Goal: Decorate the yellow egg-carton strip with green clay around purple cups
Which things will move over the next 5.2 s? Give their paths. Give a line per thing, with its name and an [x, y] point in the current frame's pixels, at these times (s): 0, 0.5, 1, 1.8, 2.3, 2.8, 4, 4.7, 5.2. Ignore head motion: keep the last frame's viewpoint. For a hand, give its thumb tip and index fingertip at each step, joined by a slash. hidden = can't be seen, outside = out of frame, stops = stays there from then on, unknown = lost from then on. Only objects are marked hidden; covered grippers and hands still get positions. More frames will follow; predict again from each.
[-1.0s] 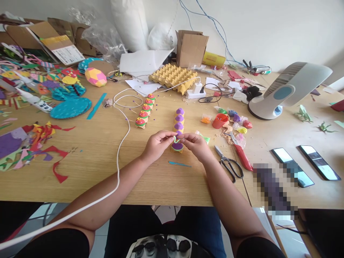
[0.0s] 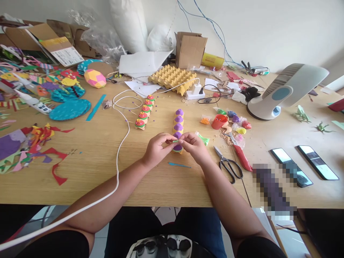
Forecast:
left hand: [177, 143]/[177, 140] [174, 141]/[175, 138] [175, 142]/[175, 136] [176, 143]/[176, 136] [175, 141]/[176, 141] [175, 141]/[177, 138] [175, 142]/[177, 142] [174, 140]/[175, 138] [173, 137]/[174, 134]
right hand: [179, 140]/[180, 140] [178, 141]/[178, 137] [177, 141]/[177, 140] [178, 141]/[178, 142] [177, 141]/[176, 146] [180, 138]/[179, 145] [178, 140]/[178, 150] [182, 137]/[180, 144] [181, 136]/[181, 143]

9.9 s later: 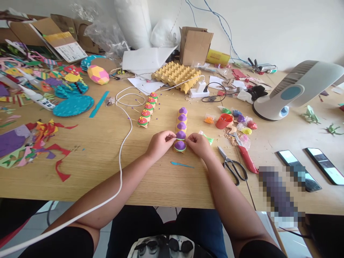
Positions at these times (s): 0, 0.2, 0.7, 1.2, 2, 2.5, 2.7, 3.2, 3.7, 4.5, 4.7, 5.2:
left hand: [175, 139]/[176, 138] [175, 139]/[176, 137] [175, 138]/[176, 136] [175, 138]/[176, 136] [174, 137]/[174, 135] [175, 134]/[171, 132] [175, 134]/[170, 132] [176, 134]/[179, 135] [175, 134]/[179, 134] [172, 133]/[178, 133] [174, 133]/[178, 132] [176, 133]/[181, 133]
right hand: [186, 140]/[188, 143] [187, 139]/[188, 143] [187, 139]/[187, 141] [188, 138]/[188, 139] [187, 138]/[184, 139] [186, 133]/[190, 140] [186, 134]/[189, 140] [186, 134]/[188, 140] [185, 134]/[188, 141] [186, 134]/[188, 141] [187, 132]/[188, 141] [187, 136]/[189, 141]

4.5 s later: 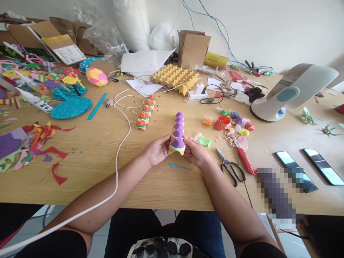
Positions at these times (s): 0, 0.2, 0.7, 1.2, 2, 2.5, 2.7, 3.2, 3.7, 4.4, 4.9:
left hand: [170, 135]/[176, 135] [172, 135]/[176, 133] [174, 135]/[179, 135] [174, 136]/[181, 140] [173, 135]/[177, 139] [175, 139]/[178, 139] [176, 140]/[178, 141] [174, 140]/[177, 140] [174, 141]/[177, 141] [174, 141]/[177, 141] [176, 145]/[177, 144]
right hand: [183, 136]/[186, 143] [185, 134]/[186, 143] [185, 138]/[187, 143] [186, 137]/[188, 144] [183, 140]/[185, 143] [184, 140]/[185, 143] [183, 142]/[185, 143] [183, 142]/[186, 143] [184, 142]/[186, 144] [184, 143]/[184, 144] [181, 146]/[184, 145]

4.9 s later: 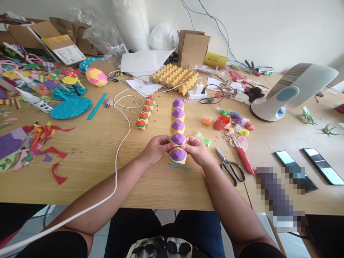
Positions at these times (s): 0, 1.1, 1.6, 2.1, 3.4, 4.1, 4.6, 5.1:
yellow egg-carton strip with purple cups: [178, 128] [179, 127] [179, 127] [179, 127] [168, 122] [173, 125] stops
thin green clay strip: [178, 144] [179, 144] [178, 144] [179, 144] [167, 138] [170, 141] [172, 143] [173, 143]
small blue sculpting tool: [180, 166] [180, 166] [180, 166] [180, 166] [176, 168] [179, 145] stops
left hand: [176, 144]/[177, 144] [175, 143]/[177, 142] [173, 142]/[176, 141] [173, 141]/[177, 142] [161, 127]/[166, 128] [165, 129]/[169, 134] [167, 131]/[172, 135] [167, 131]/[173, 135]
right hand: [180, 145]/[183, 145] [183, 142]/[185, 145] [185, 142]/[185, 144] [183, 143]/[184, 145] [180, 166]/[178, 168] [178, 147]/[178, 146] stops

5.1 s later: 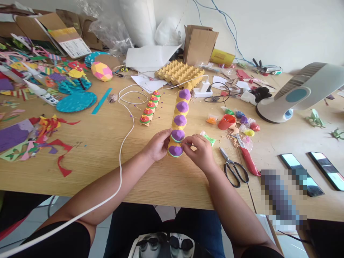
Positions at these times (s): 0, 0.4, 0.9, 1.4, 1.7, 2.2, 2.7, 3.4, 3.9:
right hand: [184, 143]/[182, 145] [184, 143]/[183, 145] [185, 145]/[185, 146] [185, 144]/[185, 145] [185, 144]/[185, 146] [186, 143]/[185, 145] [184, 144]/[183, 146] [184, 145]/[183, 146] [189, 140]/[189, 143]

